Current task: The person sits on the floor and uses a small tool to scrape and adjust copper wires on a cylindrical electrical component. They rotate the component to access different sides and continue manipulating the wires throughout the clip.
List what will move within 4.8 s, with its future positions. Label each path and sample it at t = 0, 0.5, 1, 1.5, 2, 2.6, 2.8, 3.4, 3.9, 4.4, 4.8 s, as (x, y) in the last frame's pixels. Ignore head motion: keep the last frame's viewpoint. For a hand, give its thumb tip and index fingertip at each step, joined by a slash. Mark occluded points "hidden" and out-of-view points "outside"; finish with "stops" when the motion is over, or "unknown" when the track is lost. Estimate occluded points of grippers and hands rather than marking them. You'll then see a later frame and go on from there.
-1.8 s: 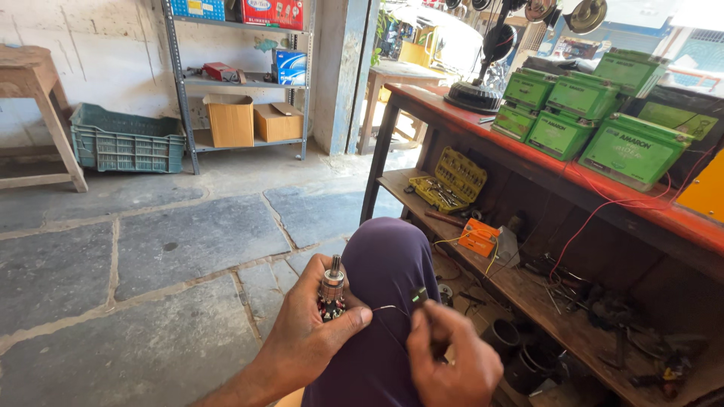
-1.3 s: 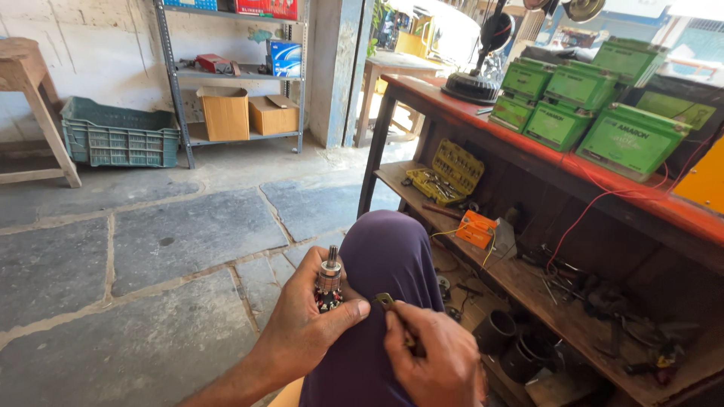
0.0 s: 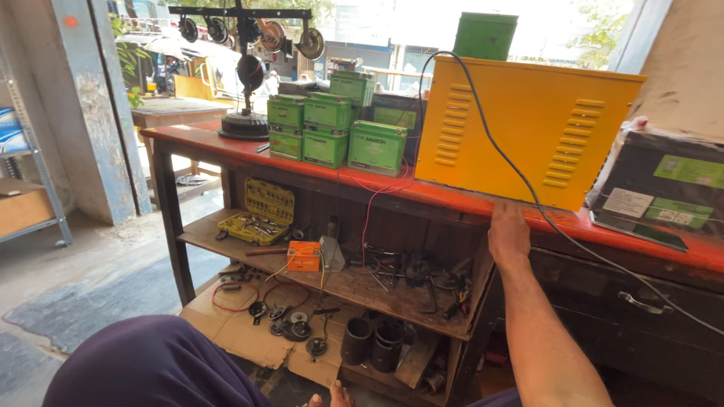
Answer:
cylindrical motor armature with copper windings: hidden hidden (179, 368) (376, 360) (387, 370) (403, 393) (414, 395) (415, 385) (394, 385) (392, 395) (398, 396)
right hand: (499, 222)/(497, 201) (546, 244)/(555, 209) (455, 194)/(453, 162) (429, 399)/(411, 325) (434, 367)/(431, 354) (432, 369)/(432, 356) (429, 373)/(425, 360) (426, 373)/(427, 361) (415, 394)/(418, 380) (424, 401)/(421, 392) (436, 399)/(428, 388)

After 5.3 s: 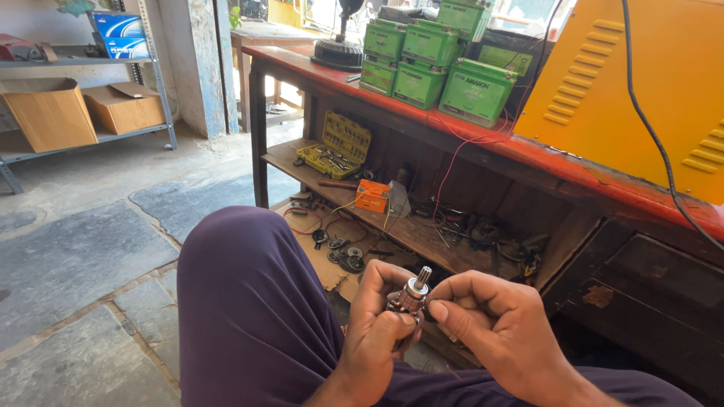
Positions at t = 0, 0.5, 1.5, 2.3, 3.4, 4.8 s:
cylindrical motor armature with copper windings: (408, 303) (399, 310) (406, 307) (399, 299) (389, 313) (385, 310)
left hand: (403, 320)/(409, 287) (393, 309)/(398, 280) (403, 328)/(405, 295) (397, 318)/(394, 284) (380, 283)/(405, 292) (360, 267)/(399, 294)
right hand: (437, 313)/(433, 305) (425, 327)/(423, 312) (427, 319)/(429, 317) (428, 327)/(425, 304) (420, 343)/(409, 321) (417, 356)/(407, 345)

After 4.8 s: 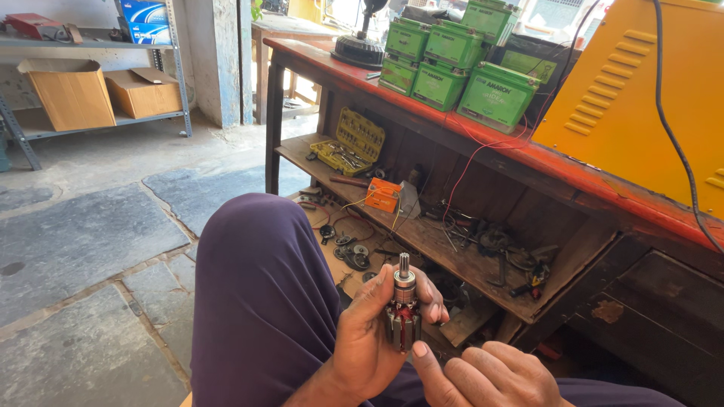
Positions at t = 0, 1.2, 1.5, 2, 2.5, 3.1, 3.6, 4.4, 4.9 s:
cylindrical motor armature with copper windings: (404, 311) (405, 289) (406, 283) (419, 290) (413, 296) (404, 304) (410, 298) (416, 307) (414, 309)
left hand: (381, 265)/(420, 296) (397, 271)/(416, 250) (399, 258)/(412, 244) (405, 258)/(431, 269) (398, 264)/(433, 253) (393, 273)/(425, 247) (400, 267)/(419, 240) (430, 280)/(425, 252) (427, 277)/(423, 264)
right hand: (432, 360)/(423, 348) (432, 327)/(430, 318) (435, 332)/(430, 327) (444, 341)/(433, 330) (436, 367)/(426, 352) (426, 380)/(415, 367) (432, 364)/(422, 353) (436, 350)/(433, 331) (431, 335)/(429, 318)

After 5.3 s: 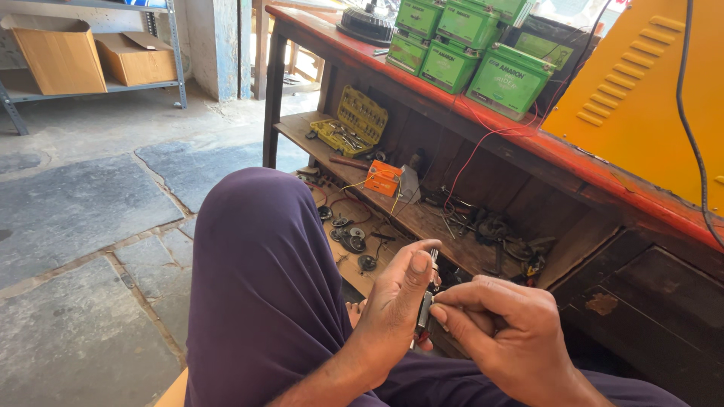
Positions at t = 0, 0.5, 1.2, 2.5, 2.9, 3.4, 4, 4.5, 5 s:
cylindrical motor armature with copper windings: (427, 301) (433, 304) (440, 298) (439, 305) (430, 320) (424, 321) (415, 304) (411, 280) (412, 273)
left hand: (419, 259)/(437, 247) (439, 272)/(450, 236) (436, 333)/(445, 239) (430, 290)/(458, 248) (411, 312)/(470, 278) (406, 310)/(446, 293) (398, 287)/(428, 270) (398, 257)/(420, 240) (400, 244)/(421, 228)
right hand: (438, 312)/(443, 302) (451, 305)/(449, 296) (462, 287)/(468, 282) (464, 298)/(470, 287) (463, 318)/(466, 306) (457, 327)/(462, 318) (449, 321)/(446, 301) (436, 314)/(427, 305) (443, 333)/(429, 320)

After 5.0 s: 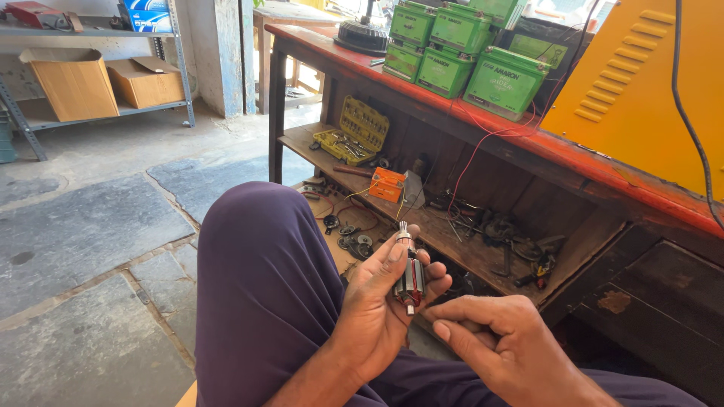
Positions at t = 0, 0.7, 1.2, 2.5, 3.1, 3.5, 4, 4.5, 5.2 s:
cylindrical motor armature with copper windings: (408, 275) (409, 278) (422, 286) (432, 291) (436, 288) (444, 295) (424, 303) (414, 302) (411, 303)
left hand: (395, 247)/(416, 230) (393, 245)/(418, 240) (416, 253)/(433, 239) (430, 330)/(429, 244) (430, 323)/(431, 240) (433, 339)/(449, 241) (406, 293)/(450, 242) (390, 280)/(452, 254) (404, 266)/(446, 280)
right hand: (441, 333)/(428, 320) (442, 351)/(427, 332) (448, 345)/(435, 326) (451, 305)/(448, 290) (459, 296)/(461, 280) (468, 287)/(471, 277) (450, 305)/(453, 291) (447, 315)/(453, 303) (442, 321)/(434, 305)

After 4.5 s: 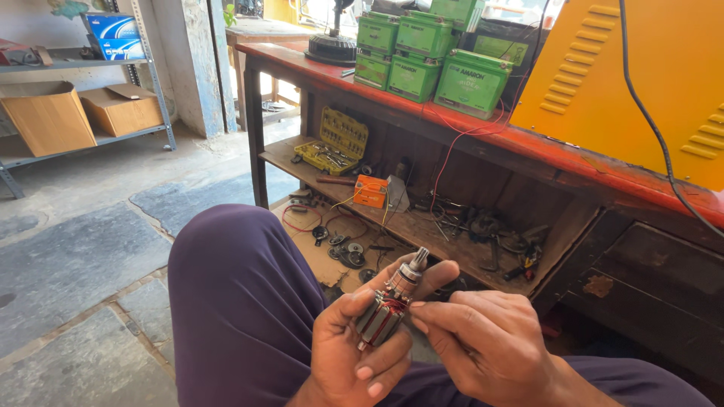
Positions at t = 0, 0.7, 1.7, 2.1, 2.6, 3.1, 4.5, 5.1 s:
cylindrical motor armature with copper windings: (387, 309) (385, 310) (371, 281) (364, 270) (361, 267) (369, 273) (399, 298) (402, 288)
left hand: (361, 290)/(421, 257) (376, 274)/(418, 283) (349, 259)/(381, 253) (339, 255)/(366, 242) (337, 252)/(365, 237) (352, 252)/(377, 240) (396, 268)/(418, 274) (402, 322)/(399, 247)
right hand: (418, 318)/(421, 305) (417, 324)/(408, 309) (405, 320)/(392, 310) (405, 313)/(390, 307) (408, 311)/(389, 306) (402, 339)/(390, 323) (417, 315)/(407, 302) (417, 310)/(412, 295)

